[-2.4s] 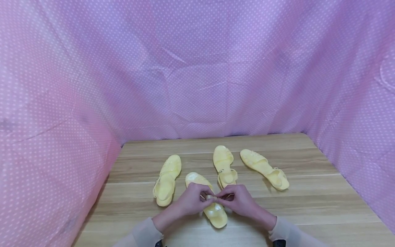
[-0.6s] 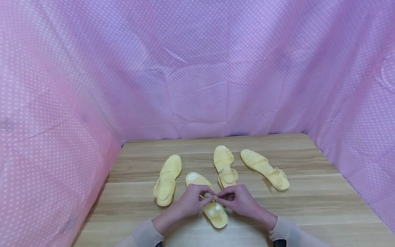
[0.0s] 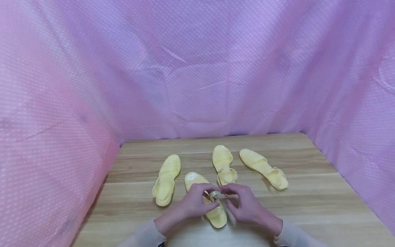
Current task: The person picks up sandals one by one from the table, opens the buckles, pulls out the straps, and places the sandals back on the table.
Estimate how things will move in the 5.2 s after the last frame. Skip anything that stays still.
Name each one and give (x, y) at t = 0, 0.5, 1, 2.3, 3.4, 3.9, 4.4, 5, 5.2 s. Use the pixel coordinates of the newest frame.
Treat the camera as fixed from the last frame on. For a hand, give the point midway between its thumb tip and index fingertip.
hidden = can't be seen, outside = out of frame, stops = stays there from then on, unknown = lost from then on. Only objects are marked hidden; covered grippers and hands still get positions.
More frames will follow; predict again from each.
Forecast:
left hand: (219, 199) (210, 205) (209, 204) (208, 201) (209, 199) stops
right hand: (222, 198) (213, 200) (210, 203) (212, 201) stops

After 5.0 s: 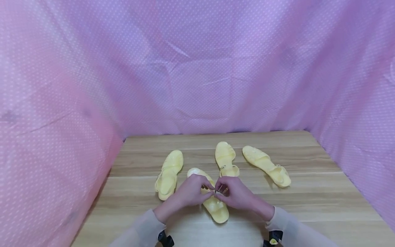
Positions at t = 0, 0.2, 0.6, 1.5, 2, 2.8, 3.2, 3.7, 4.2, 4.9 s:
pale yellow sandal: (209, 194) (209, 195) (209, 194) (209, 194) (209, 195) (209, 195) (208, 192) (198, 168) stops
pale yellow sandal: (226, 163) (226, 163) (226, 163) (226, 163) (226, 163) (226, 163) (226, 163) (226, 163) (227, 166) (228, 175)
left hand: (212, 194) (211, 194) (211, 195) (211, 194) (213, 194) (204, 180) (201, 167) (199, 148) (221, 148) (229, 164)
right hand: (214, 197) (214, 197) (214, 196) (215, 197) (215, 196) (215, 197) (211, 211) (196, 184) (228, 172) (225, 193)

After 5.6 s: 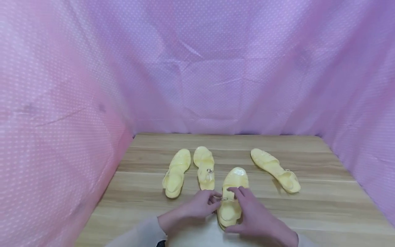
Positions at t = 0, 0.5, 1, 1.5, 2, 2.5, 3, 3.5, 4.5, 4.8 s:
right hand: (224, 211) (224, 204) (227, 205) stops

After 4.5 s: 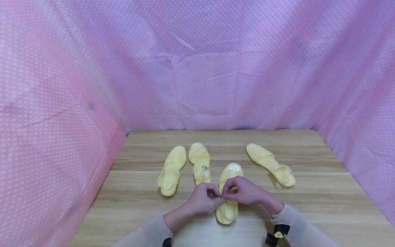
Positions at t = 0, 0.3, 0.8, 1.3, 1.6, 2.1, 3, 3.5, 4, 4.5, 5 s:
left hand: (221, 203) (221, 203) (221, 203) (222, 203) (222, 203) (221, 203) (222, 203) (221, 203) (222, 192) (226, 199) (224, 199)
right hand: (223, 200) (224, 199) (225, 198) (224, 199) (226, 199) (225, 200) (223, 200) (225, 199) (215, 188) (227, 199) (228, 200)

